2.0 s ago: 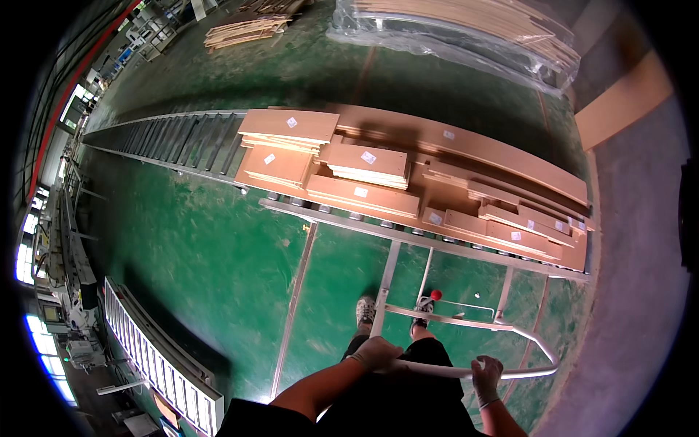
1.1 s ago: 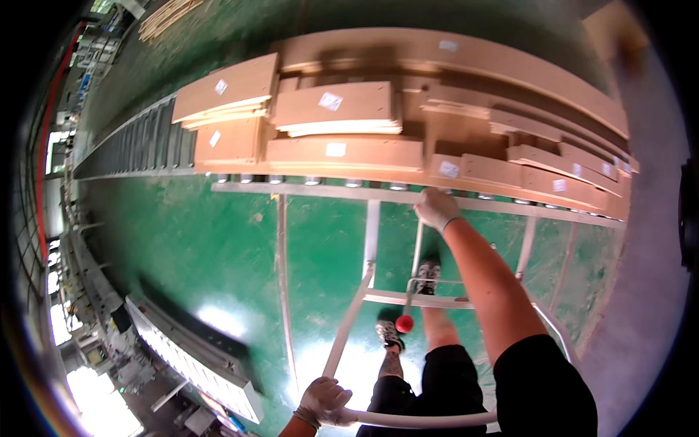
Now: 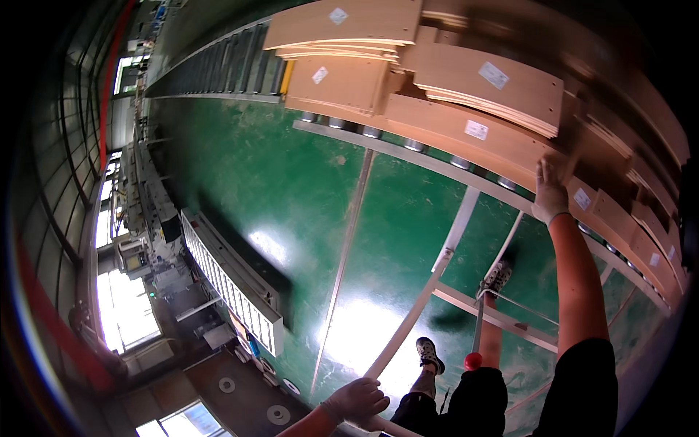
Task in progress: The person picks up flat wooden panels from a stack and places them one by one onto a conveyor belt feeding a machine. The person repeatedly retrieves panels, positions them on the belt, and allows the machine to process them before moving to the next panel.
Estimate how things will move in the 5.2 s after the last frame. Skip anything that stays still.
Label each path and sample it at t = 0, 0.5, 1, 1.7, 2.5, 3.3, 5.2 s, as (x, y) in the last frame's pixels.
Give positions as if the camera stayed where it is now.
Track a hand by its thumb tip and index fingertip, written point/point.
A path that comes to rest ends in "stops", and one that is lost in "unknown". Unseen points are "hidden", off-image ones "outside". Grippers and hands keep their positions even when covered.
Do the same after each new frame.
stack of wooden panels: (541, 120) (545, 133) hidden hidden outside (161, 414) (446, 38)
metal roller cart with handle: (519, 203) (510, 214) (515, 214) (511, 213) (511, 210) (475, 234) (469, 177)
left hand: (385, 419)/(379, 404) (373, 418)/(358, 405) (377, 410)/(372, 397) (386, 399)/(383, 389) (375, 419)/(372, 397) (301, 389)/(303, 391) (152, 85)/(157, 84)
right hand: (540, 198)/(541, 162) (446, 350)/(449, 348) (564, 354)/(569, 351) (526, 360)/(541, 349) (522, 373)/(535, 358) (387, 398)/(407, 397) (180, 102)/(188, 103)

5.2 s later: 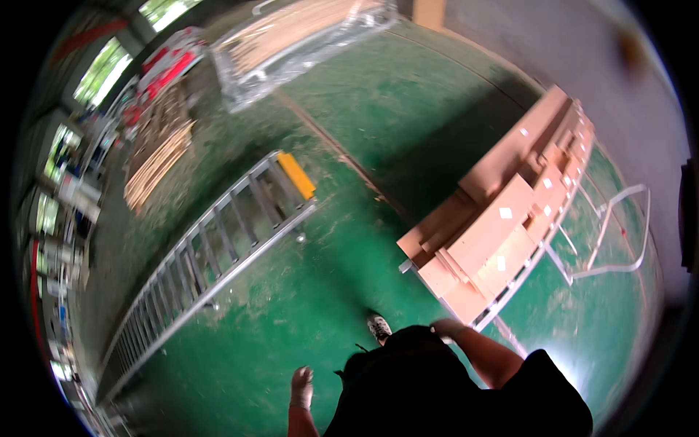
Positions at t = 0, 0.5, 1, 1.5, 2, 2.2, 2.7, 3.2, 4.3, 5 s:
stack of wooden panels: (519, 202) (519, 202) (519, 202) (519, 202) (517, 188) (519, 190) (518, 191) (516, 200) stops
metal roller cart with handle: (557, 227) (557, 227) (557, 227) (557, 227) (561, 212) stops
left hand: (313, 369)/(311, 365) (303, 254)/(301, 261) (362, 104)/(361, 107) (496, 149)/(502, 150) (506, 201)/(519, 210) stops
right hand: (436, 332)/(439, 328) (463, 262)/(464, 268) (418, 240)/(415, 248) (480, 199)/(482, 212) (481, 234)/(482, 255) stops

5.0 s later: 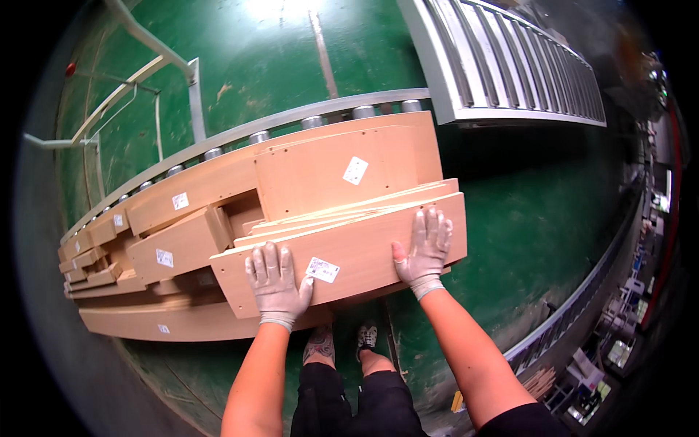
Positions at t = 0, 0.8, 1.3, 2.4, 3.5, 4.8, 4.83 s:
stack of wooden panels: (240, 235) (268, 237) (265, 241) (283, 230) (275, 236) (256, 250) (254, 252)
metal roller cart with handle: (162, 167) (168, 164) (167, 166) (173, 163) (164, 169) (126, 209) (126, 209)

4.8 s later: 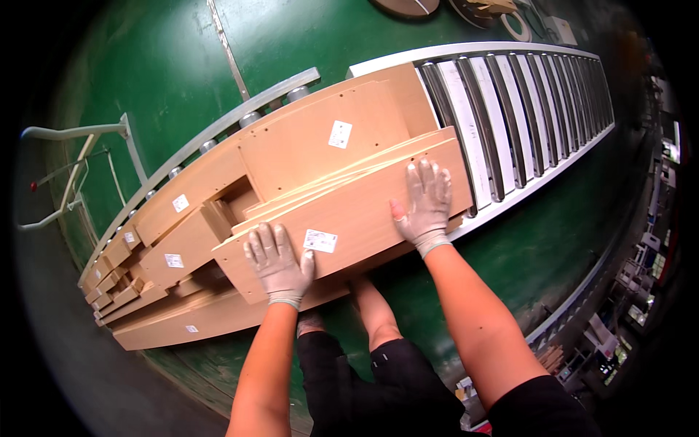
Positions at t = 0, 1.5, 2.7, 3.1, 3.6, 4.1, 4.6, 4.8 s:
stack of wooden panels: (249, 219) (406, 145) stops
left hand: (306, 252)/(275, 225) (431, 416)/(424, 397) (636, 234)/(630, 228) (638, 187)/(631, 186) (661, 159)/(658, 156) (636, 139)/(632, 139) (648, 104)/(644, 102) (644, 99)/(640, 98)
right hand: (393, 202)/(411, 164) outside (593, 308)/(587, 311) (640, 240)/(636, 240) (641, 223)/(638, 227) (652, 178)/(650, 180) (653, 125)/(650, 125) (651, 106)/(648, 106)

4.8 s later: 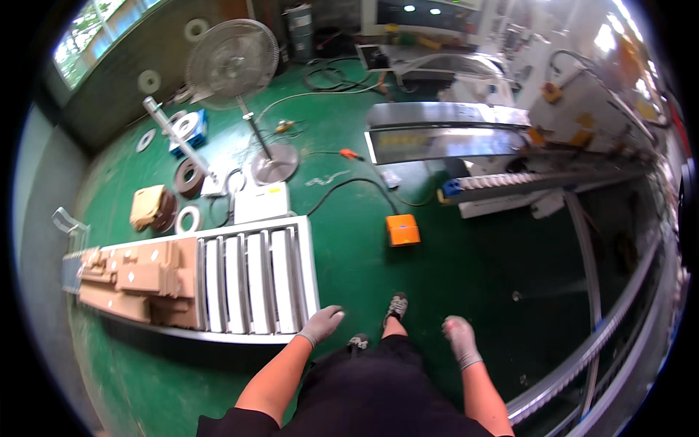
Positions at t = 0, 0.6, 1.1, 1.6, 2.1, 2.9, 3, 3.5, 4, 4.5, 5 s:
stack of wooden panels: (137, 281) (137, 281) (137, 281) (137, 281) (137, 281) (137, 281) (137, 281) (137, 281) (137, 281) (192, 265) (192, 257)
left hand: (342, 313)/(339, 309) (346, 322)/(345, 324) (328, 261)/(328, 267) (331, 291)/(330, 299) (336, 276)/(333, 282) (323, 281)/(321, 288) (324, 279)/(321, 285) (301, 285)/(301, 290) (250, 289)/(243, 295) (236, 284)/(218, 282) (244, 283)/(230, 282)
right hand: (450, 321)/(447, 320) (470, 179)/(472, 179) (482, 183)/(481, 185) (475, 182)/(473, 183) (472, 183)/(471, 185) (445, 184)/(450, 186) (427, 185)/(435, 189) (361, 155)/(356, 147) (345, 154)/(347, 154) stops

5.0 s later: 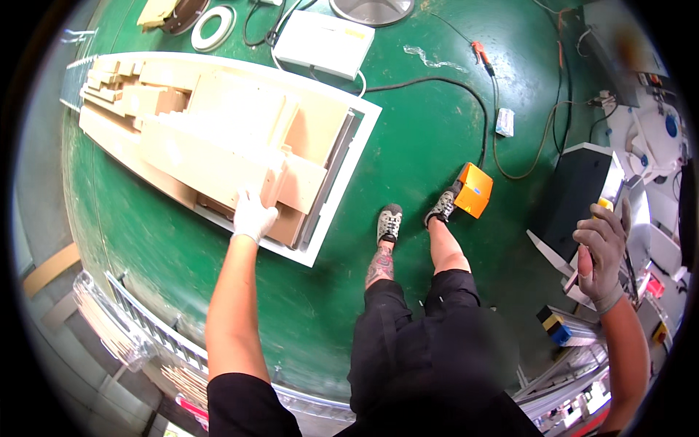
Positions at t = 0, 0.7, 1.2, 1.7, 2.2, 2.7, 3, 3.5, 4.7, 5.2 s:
stack of wooden panels: (197, 142) (215, 134) (217, 137) (206, 145) (193, 143) (163, 143) stops
left hand: (272, 209)/(250, 190) (298, 223)/(272, 198) (318, 231)/(291, 204) (330, 235)/(303, 212) (332, 233)/(310, 222) (386, 192)/(359, 136) unknown
right hand: (584, 245)/(584, 238) (584, 243)/(582, 238) (584, 241)/(583, 236) (588, 237)/(585, 234) (571, 225)/(567, 223) (561, 200)/(568, 182) (588, 227)/(611, 211) (593, 238)/(614, 226) (572, 228)/(604, 217) (592, 234)/(611, 223)

